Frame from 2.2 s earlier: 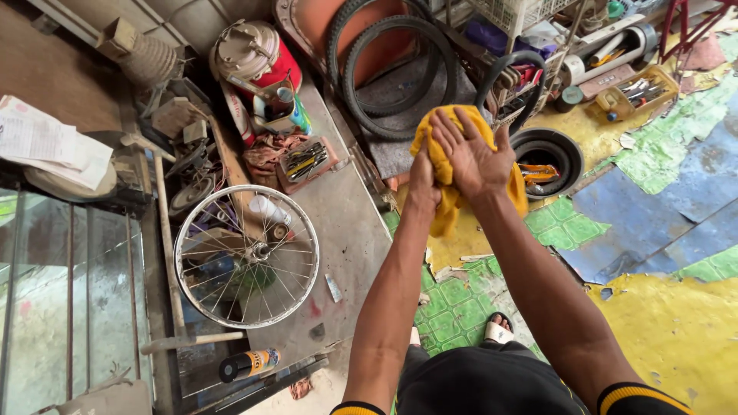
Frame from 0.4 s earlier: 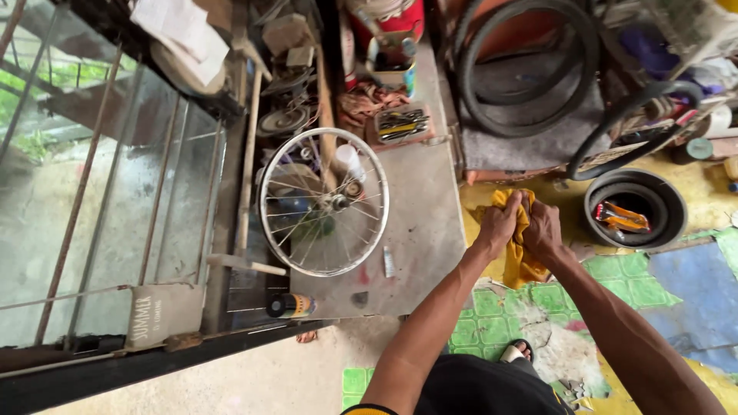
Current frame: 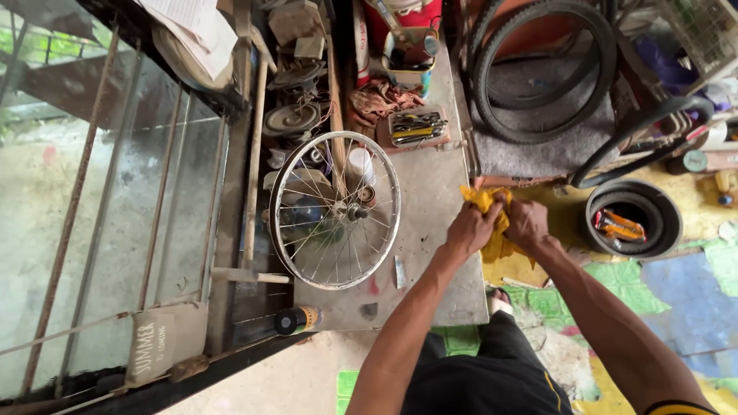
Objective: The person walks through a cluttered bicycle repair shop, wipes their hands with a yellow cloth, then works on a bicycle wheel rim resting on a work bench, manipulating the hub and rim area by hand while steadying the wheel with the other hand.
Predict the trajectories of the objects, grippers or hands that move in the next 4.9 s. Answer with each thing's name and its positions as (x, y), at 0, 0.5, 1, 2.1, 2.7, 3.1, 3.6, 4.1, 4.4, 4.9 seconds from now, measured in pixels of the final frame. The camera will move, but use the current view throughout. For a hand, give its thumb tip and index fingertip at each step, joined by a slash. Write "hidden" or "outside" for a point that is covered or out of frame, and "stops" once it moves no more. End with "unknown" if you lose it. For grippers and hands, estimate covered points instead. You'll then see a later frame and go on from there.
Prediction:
yellow cloth: (492, 225) (556, 166) (530, 93) stops
silver spoked bicycle wheel rim: (336, 210) (336, 210) (335, 208) (370, 210) (378, 213) (389, 206) (392, 206) (396, 205) (393, 206) (390, 203)
small grey sandpaper strip: (399, 272) (399, 272) (399, 272) (412, 278) (400, 278) (399, 237) hidden hidden hidden hidden
left hand: (497, 214)/(495, 202) (390, 190)/(388, 192) (304, 182)/(279, 178) (347, 189)/(332, 190) (364, 193)/(346, 191) (382, 184)/(362, 178) (390, 176)/(370, 170) (393, 173)/(369, 161) stops
right hand: (499, 214)/(498, 199) (534, 130)/(554, 144) (445, 177)/(455, 170) (410, 278)/(407, 271) (400, 277)/(392, 271) (401, 241)/(393, 233) (397, 257)/(390, 254) (394, 260)/(394, 263) (405, 240)/(391, 229) (403, 240)/(390, 233)

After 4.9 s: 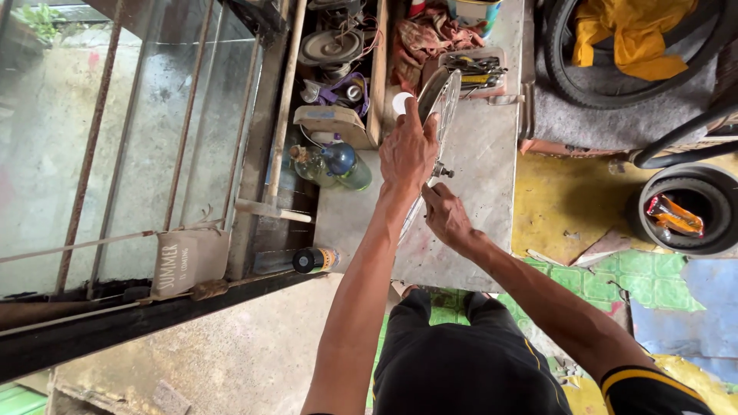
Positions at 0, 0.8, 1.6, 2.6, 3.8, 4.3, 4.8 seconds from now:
silver spoked bicycle wheel rim: (429, 152) (425, 152) (421, 152) (412, 153) (421, 153) (425, 152) (419, 157)
small grey sandpaper strip: hidden hidden hidden (417, 158) (424, 130) (431, 123) (440, 141)
left hand: (434, 116)/(411, 97) (427, 112)/(405, 96) (420, 110)/(398, 97) (405, 105)/(380, 96) (409, 111)/(406, 111) (414, 109)/(409, 107) (424, 106)/(420, 105)
right hand: (435, 194)/(423, 185) (434, 190)/(420, 172) (417, 215)/(412, 207) (419, 173)/(409, 151) (430, 142)/(422, 130) (431, 133)/(425, 126) (450, 148)/(429, 142)

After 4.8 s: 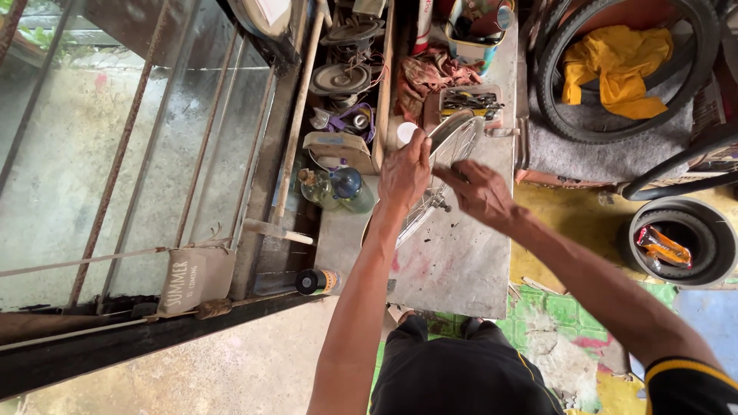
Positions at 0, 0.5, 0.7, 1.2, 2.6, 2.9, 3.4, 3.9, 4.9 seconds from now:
silver spoked bicycle wheel rim: (424, 187) (426, 187) (427, 184) (426, 181) (434, 166) (433, 167) (434, 167) (440, 169) (451, 162)
small grey sandpaper strip: (447, 173) (447, 172) (445, 178) (447, 185) (449, 166) (462, 149) (462, 151) (490, 177) (466, 161)
left hand: (430, 139)/(425, 138) (435, 135)/(433, 132) (437, 136)/(434, 133) (447, 136)/(440, 133) (468, 122)/(451, 113) (471, 123)/(453, 103) (473, 123)/(457, 105) (463, 133)/(450, 115) (482, 116)/(462, 104)
right hand: (453, 179)/(433, 173) (455, 177)/(437, 171) (462, 177)/(443, 170) (458, 193)/(438, 181) (463, 177)/(441, 160) (472, 160)/(451, 147) (468, 157)/(450, 149) (484, 177)/(487, 164) (459, 162)/(457, 158)

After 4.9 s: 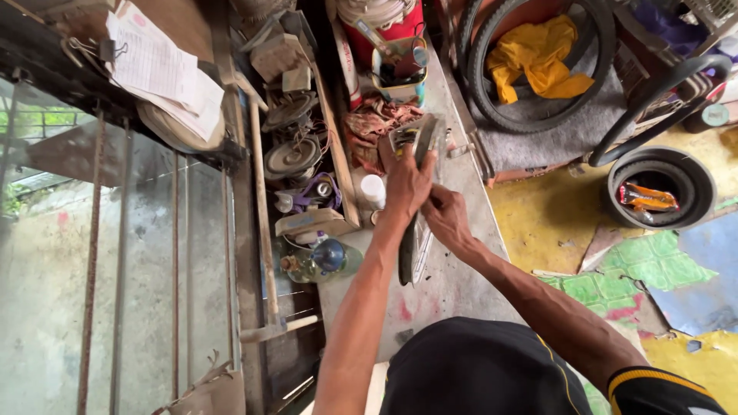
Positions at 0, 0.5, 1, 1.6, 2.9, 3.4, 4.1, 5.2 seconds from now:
small grey sandpaper strip: (435, 196) (438, 217) (426, 219) (427, 202) (433, 179) (433, 174) (438, 183) (438, 193)
right hand: (428, 199)/(425, 196) (434, 220)/(431, 209) (425, 221)/(421, 210) (426, 211)/(421, 193) (428, 186)/(422, 180) (440, 186)/(422, 182) (443, 191)/(428, 189) (448, 195)/(427, 195)

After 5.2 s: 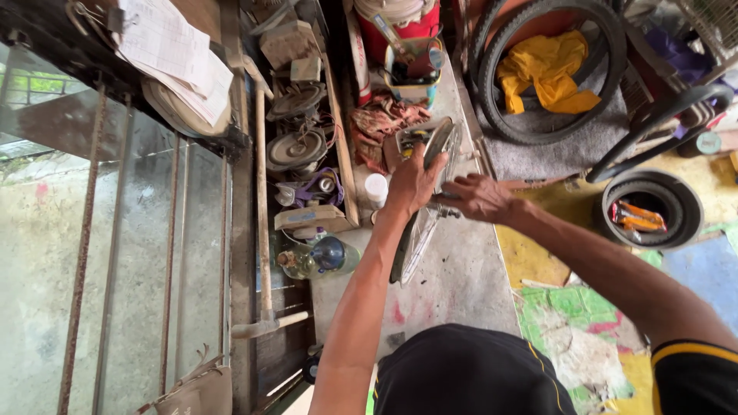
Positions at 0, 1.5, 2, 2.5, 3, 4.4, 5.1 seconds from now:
small grey sandpaper strip: (444, 197) (415, 255) (421, 241) (432, 225) (437, 214) (428, 228) (416, 244)
right hand: (454, 200)/(433, 198) (426, 256)/(414, 246) (422, 249)/(419, 231) (436, 231)/(427, 218) (444, 229)/(429, 216) (440, 238)/(423, 223) (428, 258)/(416, 238)

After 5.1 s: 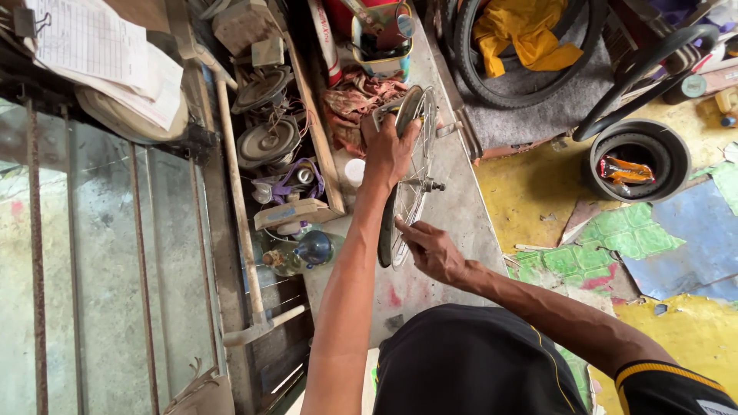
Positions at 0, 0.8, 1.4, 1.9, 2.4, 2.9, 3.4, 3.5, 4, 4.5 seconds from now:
small grey sandpaper strip: (401, 226) (424, 192) (415, 210) (419, 199) (418, 202) (410, 218) (405, 232) (409, 226) (419, 204) (415, 214)
left hand: (416, 120)/(400, 123) (432, 124)/(412, 127) (427, 124)/(408, 126) (422, 126)/(401, 124) (425, 125)/(403, 124) (426, 126)/(407, 129) (421, 125)/(403, 127) stops
right hand: (415, 239)/(401, 220) (438, 203)/(418, 193) (428, 219)/(414, 215) (432, 209)/(412, 198) (433, 209)/(413, 200) (426, 230)/(408, 214) (416, 239)/(403, 230) (419, 232)/(403, 221) (434, 218)/(415, 200) (431, 232)/(411, 221)

